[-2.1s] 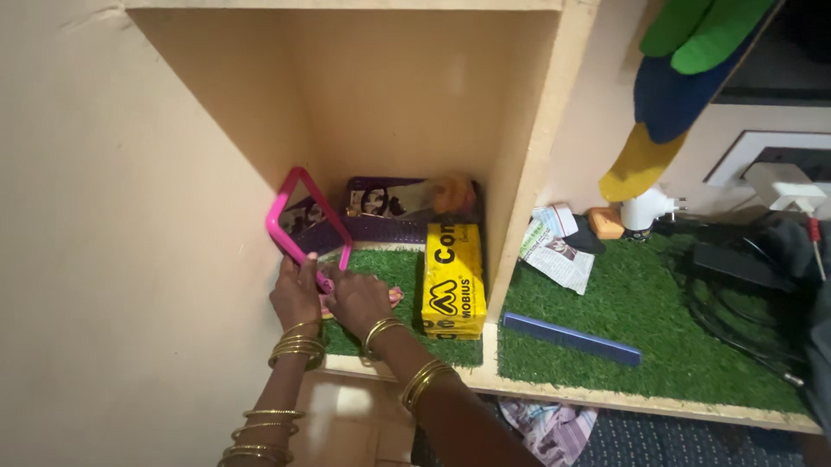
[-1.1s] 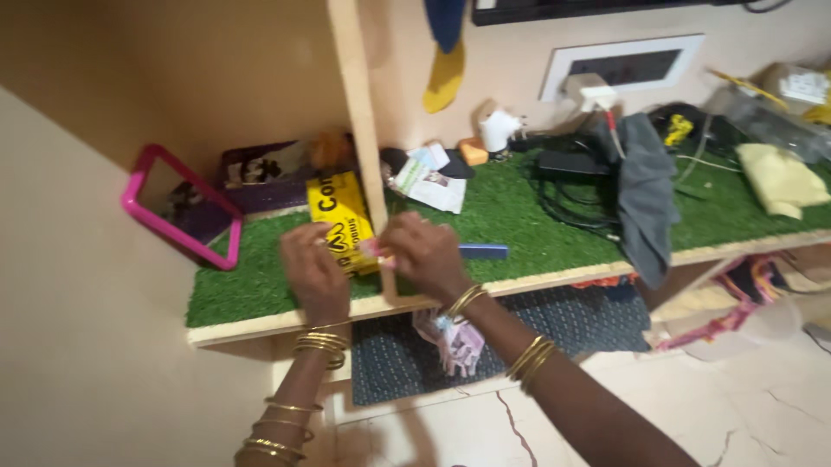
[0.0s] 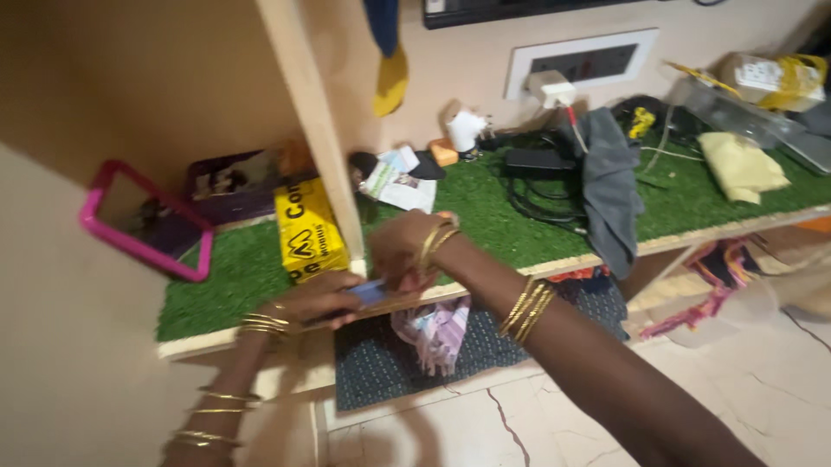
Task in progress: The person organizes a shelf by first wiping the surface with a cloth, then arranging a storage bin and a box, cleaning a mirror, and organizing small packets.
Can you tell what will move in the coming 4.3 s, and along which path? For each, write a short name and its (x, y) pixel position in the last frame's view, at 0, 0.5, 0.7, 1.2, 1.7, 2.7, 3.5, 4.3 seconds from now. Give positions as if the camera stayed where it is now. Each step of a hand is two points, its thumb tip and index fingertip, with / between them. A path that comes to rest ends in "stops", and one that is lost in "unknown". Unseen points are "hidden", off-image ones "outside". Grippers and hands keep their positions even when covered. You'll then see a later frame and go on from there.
pink and yellow patterned cloth: (422, 266) (292, 197) (168, 198) (236, 174) (222, 209) (219, 265) (245, 268) (259, 332)
blue comb: (361, 294) (203, 247) (216, 282) (225, 264) (225, 278) (232, 262) (222, 267) (214, 285)
left hand: (363, 305)/(363, 309) (200, 249)/(210, 243) (207, 248)/(219, 248) (208, 254)/(225, 248) (207, 261)/(215, 241) (181, 203)/(202, 198) (169, 220)/(187, 217) (176, 237)/(191, 236)
right hand: (396, 288)/(401, 279) (189, 221)/(195, 191) (147, 247)/(151, 218) (207, 218)/(207, 209) (209, 183)/(217, 202) (192, 253)/(224, 262) (234, 251)/(249, 259) (218, 317)/(234, 322)

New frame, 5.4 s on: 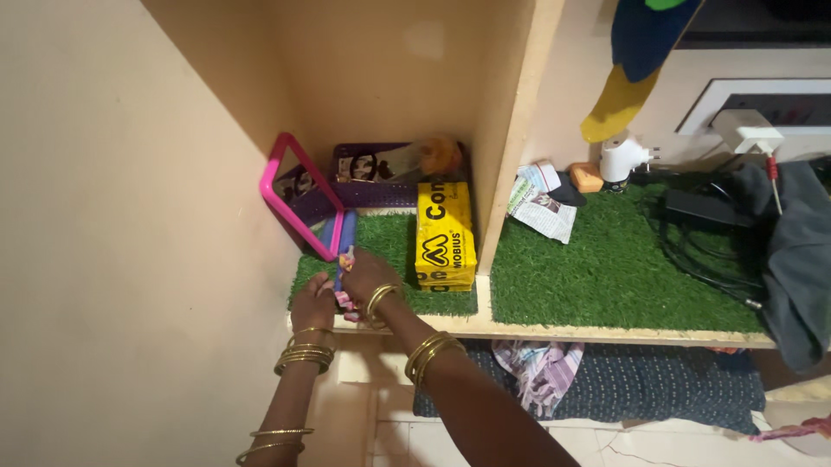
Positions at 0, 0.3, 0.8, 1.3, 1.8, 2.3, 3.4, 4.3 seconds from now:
pink and yellow patterned cloth: (347, 291) (346, 289) (373, 324) (617, 290) (666, 299) (631, 267) (510, 245) (290, 267)
white and green printed packet: (541, 211) (541, 211) (541, 211) (541, 211) (541, 211) (527, 214) (478, 218) (264, 267)
left hand: (327, 291)/(325, 275) (333, 299)/(333, 277) (330, 294)/(336, 275) (501, 294)/(525, 292) (572, 256)/(555, 219) (531, 242)/(508, 218) (464, 241)/(492, 231) (266, 267)/(298, 238)
right hand: (342, 273)/(350, 260) (339, 272)/(353, 262) (373, 333)/(358, 293) (603, 287)/(613, 281) (660, 257)/(654, 251) (629, 233)/(624, 230) (488, 257)/(492, 218) (285, 302)/(276, 275)

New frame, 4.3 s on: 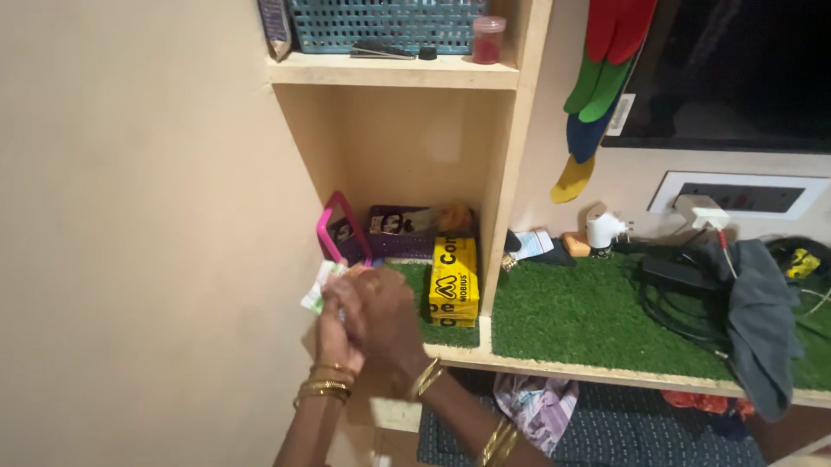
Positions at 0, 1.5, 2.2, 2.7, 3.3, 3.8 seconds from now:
pink and yellow patterned cloth: (357, 275) (368, 256) (374, 266) (401, 272) (399, 291) (402, 292)
white and green printed packet: (325, 288) (337, 250) (330, 243) (354, 266) (328, 289) (333, 281)
left hand: (329, 286)/(352, 269) (340, 247)/(360, 246) (328, 232)/(342, 223) (371, 277)/(354, 272) (346, 296)/(324, 300) (350, 288)/(335, 290)
right hand: (351, 298)/(347, 280) (369, 252)/(363, 237) (377, 273)/(388, 236) (392, 275)/(397, 255) (392, 299)/(396, 274) (394, 299)/(397, 274)

